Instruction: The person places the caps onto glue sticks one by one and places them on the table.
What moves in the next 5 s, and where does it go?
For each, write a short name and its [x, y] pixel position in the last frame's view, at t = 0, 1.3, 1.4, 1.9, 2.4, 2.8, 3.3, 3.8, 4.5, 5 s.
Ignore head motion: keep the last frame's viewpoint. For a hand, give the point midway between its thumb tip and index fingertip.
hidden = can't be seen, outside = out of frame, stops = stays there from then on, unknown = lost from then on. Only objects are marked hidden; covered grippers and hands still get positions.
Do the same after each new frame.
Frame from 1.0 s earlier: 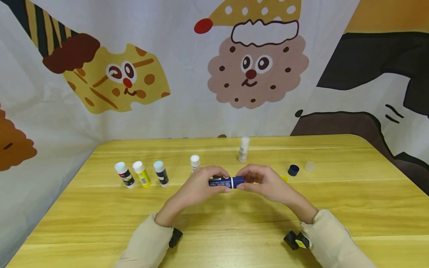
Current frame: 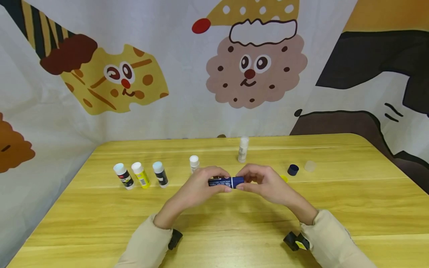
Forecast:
navy blue glue stick with cap: [225, 182] [224, 182] [224, 182] [226, 181] [228, 183] [230, 184] [232, 182] [238, 178] [248, 167] [253, 161]
left hand: [232, 185] [233, 185] [233, 185] [233, 184] [233, 185] [231, 185] [228, 184] [220, 181] [210, 181] [203, 180]
right hand: [239, 185] [238, 185] [238, 185] [239, 184] [239, 184] [241, 183] [242, 181] [248, 175] [254, 163] [257, 156]

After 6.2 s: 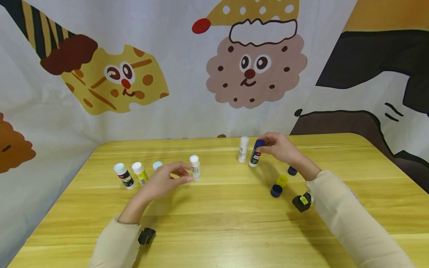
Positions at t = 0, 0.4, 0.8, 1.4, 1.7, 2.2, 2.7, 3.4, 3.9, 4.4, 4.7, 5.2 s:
left hand: [193, 175] [191, 173] [190, 173] [190, 173] [190, 173] [190, 174] [190, 173] [190, 173] [189, 171] [190, 171] [191, 170] [193, 164]
right hand: [259, 146] [258, 143] [255, 141] [253, 141] [253, 141] [253, 140] [257, 140] [260, 143] [259, 147] [257, 150] [258, 153] [261, 154]

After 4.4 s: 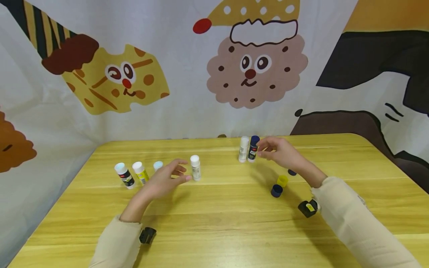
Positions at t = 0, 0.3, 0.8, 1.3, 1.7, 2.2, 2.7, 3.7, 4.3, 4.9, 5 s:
left hand: [190, 170] [191, 169] [193, 164] [195, 163] [196, 163] [196, 164] [195, 165] [194, 167] stops
right hand: [258, 150] [259, 153] [262, 154] [266, 155] [269, 156] [274, 157] [281, 155] [305, 152] [312, 157] [313, 162] [313, 162]

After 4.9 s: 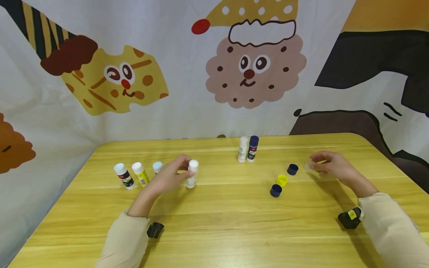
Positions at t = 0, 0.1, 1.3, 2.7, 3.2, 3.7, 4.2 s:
white glue stick: [192, 173] [192, 174] hidden [193, 178] [194, 180] stops
clear plastic cap: [310, 166] [310, 166] [310, 167] [302, 160] [289, 160] [278, 160] [262, 163]
right hand: [312, 162] [312, 162] [312, 164] [304, 158] [291, 159] [278, 160] [261, 164]

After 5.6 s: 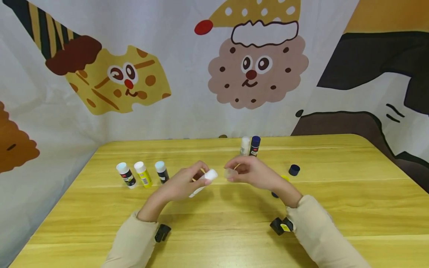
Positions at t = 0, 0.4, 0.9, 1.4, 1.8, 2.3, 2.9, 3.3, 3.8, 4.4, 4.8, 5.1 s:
clear plastic cap: [229, 174] [227, 176] [226, 178] [225, 179] [225, 180] [224, 180] [223, 180] stops
left hand: [211, 179] [212, 180] [214, 183] stops
right hand: [227, 175] [225, 176] [224, 179] stops

